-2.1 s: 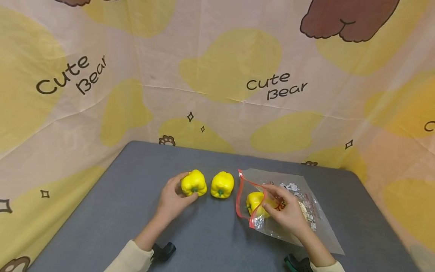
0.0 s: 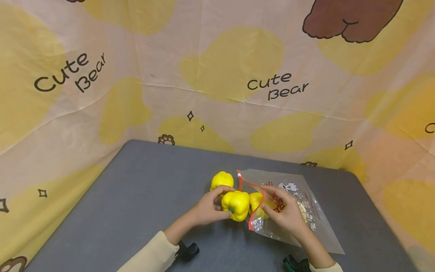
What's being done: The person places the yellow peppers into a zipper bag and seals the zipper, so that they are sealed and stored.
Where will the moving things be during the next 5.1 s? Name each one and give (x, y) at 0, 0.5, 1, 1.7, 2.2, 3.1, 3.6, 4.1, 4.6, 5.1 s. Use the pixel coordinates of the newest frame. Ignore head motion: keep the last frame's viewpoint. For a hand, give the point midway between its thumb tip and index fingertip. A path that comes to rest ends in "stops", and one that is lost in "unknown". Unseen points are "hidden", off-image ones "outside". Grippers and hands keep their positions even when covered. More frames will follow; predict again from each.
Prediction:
yellow bell pepper: (236, 205) (238, 204) (242, 203) (248, 202) (252, 200) (255, 199) (254, 202) stops
yellow bell pepper: (300, 210) (302, 210) (304, 212) (309, 214) (313, 215) (319, 217) stops
left hand: (231, 204) (237, 203) (239, 202) (244, 203) (244, 200) (246, 200) (244, 199) (227, 182) (221, 181) (219, 182)

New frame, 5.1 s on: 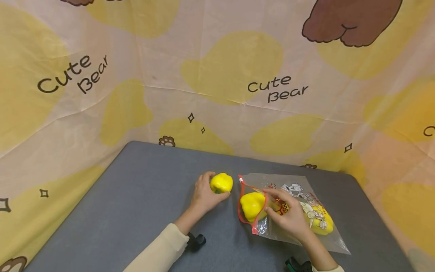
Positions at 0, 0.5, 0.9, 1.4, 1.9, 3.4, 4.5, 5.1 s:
yellow bell pepper: (253, 206) (253, 206) (253, 206) (253, 206) (253, 203) (256, 196) (257, 192) (257, 191)
yellow bell pepper: (221, 184) (220, 185) (220, 196) (227, 217) (232, 213) (238, 206) stops
left hand: (219, 184) (218, 185) (215, 195) (223, 214) (228, 211) (233, 203) stops

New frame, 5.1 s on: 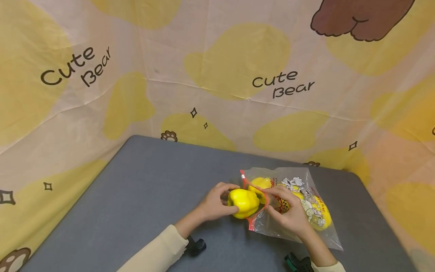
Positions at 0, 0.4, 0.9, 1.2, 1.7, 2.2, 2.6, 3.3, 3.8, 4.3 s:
yellow bell pepper: (243, 203) (248, 200) (251, 202) (255, 203) (258, 205) (259, 208) (261, 212) stops
left hand: (237, 199) (239, 196) (245, 197) (247, 199) (250, 204) (248, 204) (237, 195) (231, 176) (234, 173) (236, 172)
right hand: (262, 200) (260, 201) (259, 202) (259, 202) (257, 202) (254, 201) (250, 205) (245, 167) (239, 166) (238, 169)

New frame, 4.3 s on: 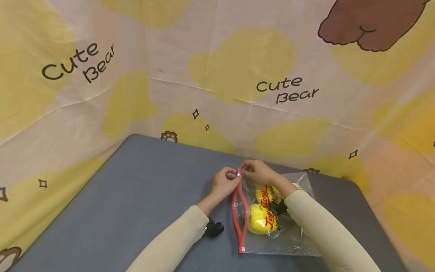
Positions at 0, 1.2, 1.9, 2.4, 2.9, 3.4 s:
left hand: (236, 176) (239, 173) (241, 182) (242, 193) (243, 209) (241, 223)
right hand: (238, 172) (240, 166) (243, 164) (247, 161) (248, 159) (248, 158)

